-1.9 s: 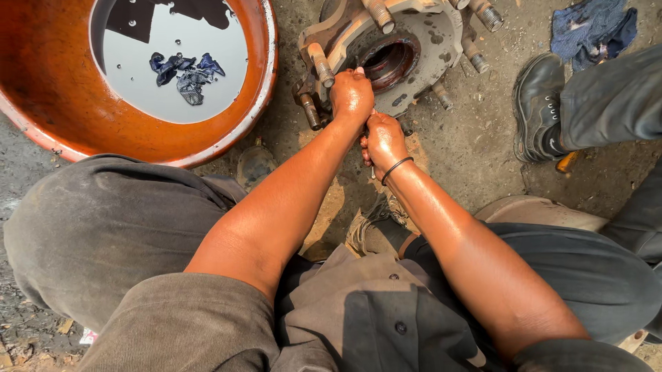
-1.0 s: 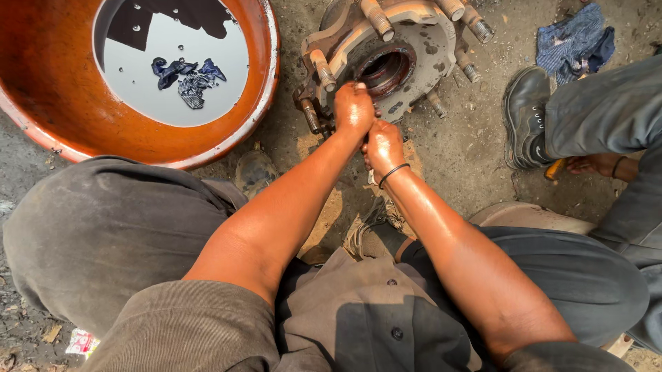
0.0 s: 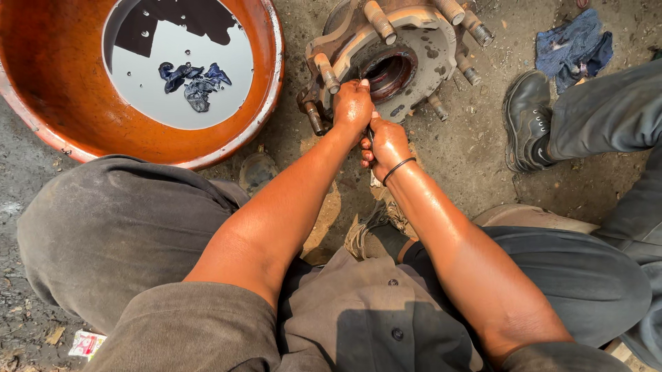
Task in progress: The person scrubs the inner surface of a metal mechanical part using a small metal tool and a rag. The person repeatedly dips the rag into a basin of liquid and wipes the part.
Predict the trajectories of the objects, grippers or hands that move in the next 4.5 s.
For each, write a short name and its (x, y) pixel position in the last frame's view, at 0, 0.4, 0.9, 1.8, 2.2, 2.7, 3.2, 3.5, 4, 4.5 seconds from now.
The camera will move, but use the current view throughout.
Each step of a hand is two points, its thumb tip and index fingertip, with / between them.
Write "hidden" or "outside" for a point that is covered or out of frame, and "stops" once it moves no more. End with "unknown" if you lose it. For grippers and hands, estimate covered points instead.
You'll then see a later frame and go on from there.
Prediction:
small metal scraper tool with dark handle: (369, 126) (366, 130) (373, 124) (372, 99) (365, 144) (357, 136) (369, 102) (395, 85) (416, 51) (394, 73)
left hand: (366, 80)/(369, 97) (362, 96)/(358, 108) (368, 109)/(363, 110) (380, 88)/(376, 98) (362, 123)/(355, 126) (361, 114)/(360, 121) (364, 76)/(357, 93) (380, 63)/(384, 87) (361, 96)/(354, 95) (343, 110)/(335, 109)
right hand: (373, 113)/(369, 130) (366, 132)/(361, 144) (371, 127)/(370, 137) (388, 116)/(374, 121) (368, 139)/(362, 150) (361, 132)/(357, 145) (375, 112)/(386, 91) (390, 84)/(394, 72) (421, 46)/(414, 47) (384, 71)/(385, 68)

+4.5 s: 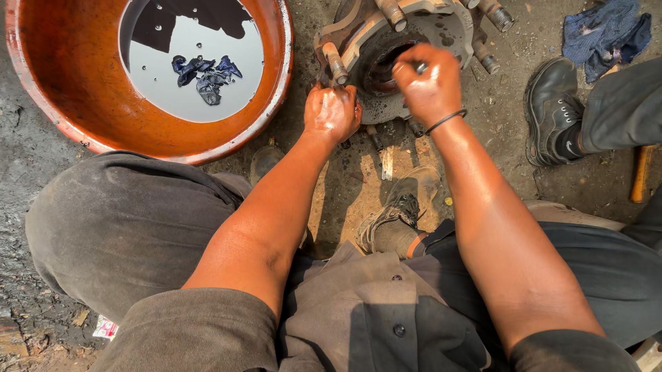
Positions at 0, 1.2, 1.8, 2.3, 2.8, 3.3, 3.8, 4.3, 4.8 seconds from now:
small metal scraper tool with dark handle: (408, 65) (473, 60) (455, 44) (467, 35) (451, 48) (467, 36) (462, 46) (466, 34) (453, 51)
right hand: (396, 64)/(397, 60) (501, 59)/(499, 57) (464, 43)/(463, 39) (473, 40)/(470, 32) (464, 46)/(463, 40) (472, 50)/(468, 40) (472, 41)/(469, 38) (474, 45)/(480, 41) (460, 51)/(461, 40)

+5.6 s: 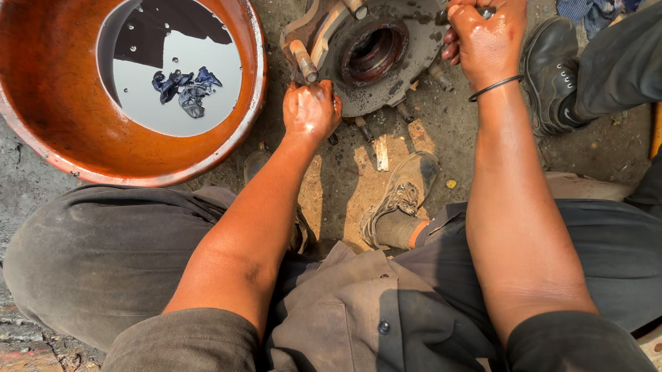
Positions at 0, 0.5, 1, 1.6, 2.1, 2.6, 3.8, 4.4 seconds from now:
small metal scraper tool with dark handle: (449, 13) (430, 16) (422, 16) (407, 55) (377, 55) (424, 54) (386, 52) (344, 70)
right hand: (456, 3)/(454, 12) (435, 13)/(437, 8) (422, 13)/(421, 21) (417, 79)/(418, 42) (372, 76)/(375, 50) (411, 54)/(415, 26) (384, 66)/(389, 42) (350, 78)/(349, 66)

